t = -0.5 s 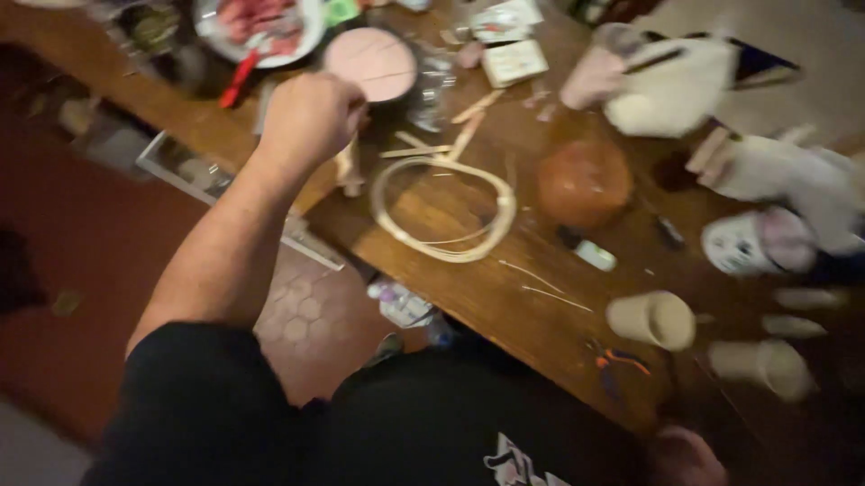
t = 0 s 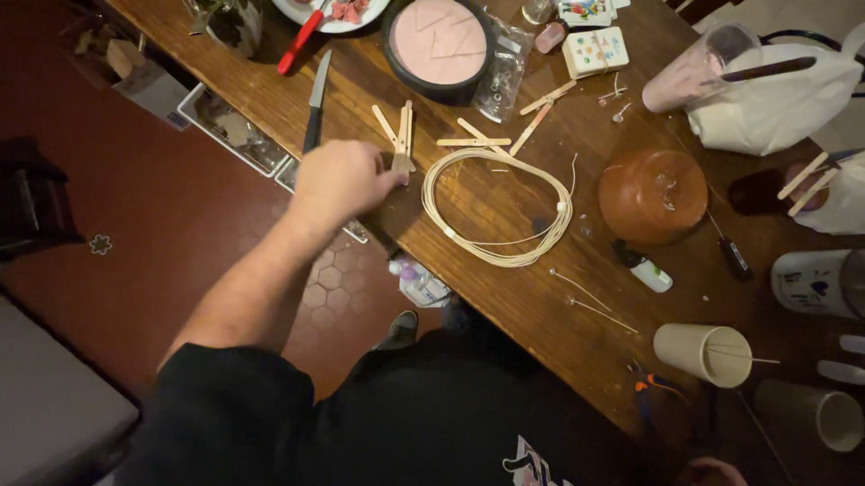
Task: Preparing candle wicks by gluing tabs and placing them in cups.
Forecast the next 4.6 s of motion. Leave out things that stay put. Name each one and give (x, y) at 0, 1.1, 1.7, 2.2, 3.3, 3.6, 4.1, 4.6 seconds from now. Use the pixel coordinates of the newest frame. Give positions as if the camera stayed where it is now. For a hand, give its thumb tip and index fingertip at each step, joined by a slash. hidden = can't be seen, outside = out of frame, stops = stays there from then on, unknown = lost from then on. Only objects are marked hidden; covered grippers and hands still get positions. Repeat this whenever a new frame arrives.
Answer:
wooden craft stick with hole: (403, 138) (720, 412) (777, 356) (773, 345) (749, 347) stops
wooden craft stick: (409, 128) (409, 128) (409, 128) (409, 128) (409, 128) (409, 128) (421, 126) (454, 132)
left hand: (399, 176)/(379, 179) (701, 463)/(687, 448) (716, 353)/(740, 330) (715, 356)/(734, 334) (662, 325)/(663, 310) (426, 198)/(411, 199) (403, 147)/(392, 161) (364, 153)/(352, 149)
right hand: outside/(715, 471) (672, 421)/(670, 416) (768, 395)/(773, 388) (768, 383)/(770, 375) (779, 431)/(780, 420) (709, 460)/(708, 459) (620, 417)/(620, 413) (588, 411)/(587, 407)

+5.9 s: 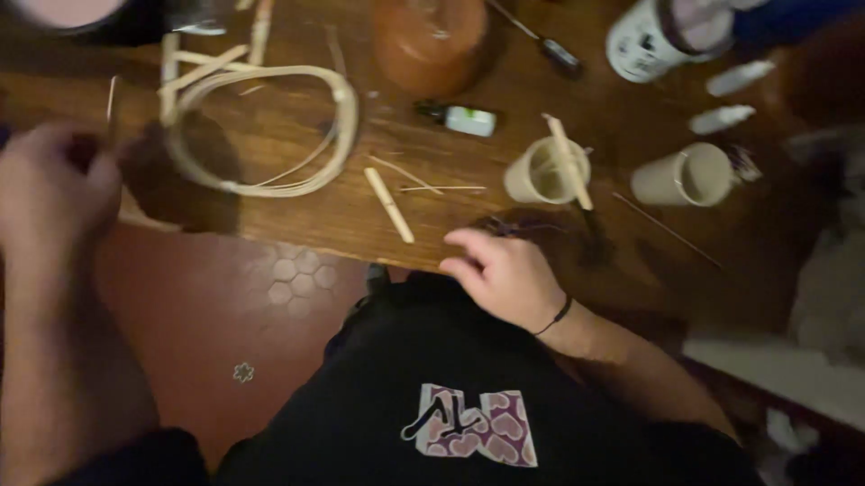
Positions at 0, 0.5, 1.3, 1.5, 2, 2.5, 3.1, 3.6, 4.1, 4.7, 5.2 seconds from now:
wooden craft stick with hole: (570, 163) (570, 163) (570, 163) (570, 163) (570, 163) (570, 163) (585, 156) (595, 151) (623, 154) stops
wooden craft stick with hole: (112, 111) (527, 205) (588, 153) (580, 154) (571, 153) (569, 157) (605, 161) stops
paper cup with wicks: (546, 171) (546, 171) (543, 170) (543, 168) (542, 167) (544, 167) (559, 167) (551, 164) (554, 168) (541, 138) (583, 156)
left hand: (117, 160)/(117, 153) (535, 238)/(528, 222) (536, 208)/(548, 152) (534, 208)/(542, 163) (532, 207)/(539, 163) (531, 206)/(536, 163) (562, 195)/(543, 142) (556, 193)/(538, 140) (531, 200)/(539, 108) (517, 175)/(539, 58) (530, 233)/(536, 221)
right hand: (444, 265)/(446, 241) (538, 253)/(540, 244) (590, 206)/(590, 199) (583, 204)/(580, 198) (572, 199)/(570, 193) (568, 203)/(564, 196) (600, 198)/(605, 187) (590, 185)/(590, 178) (622, 183)/(625, 169) (634, 296)/(636, 275) (638, 344)/(630, 337)

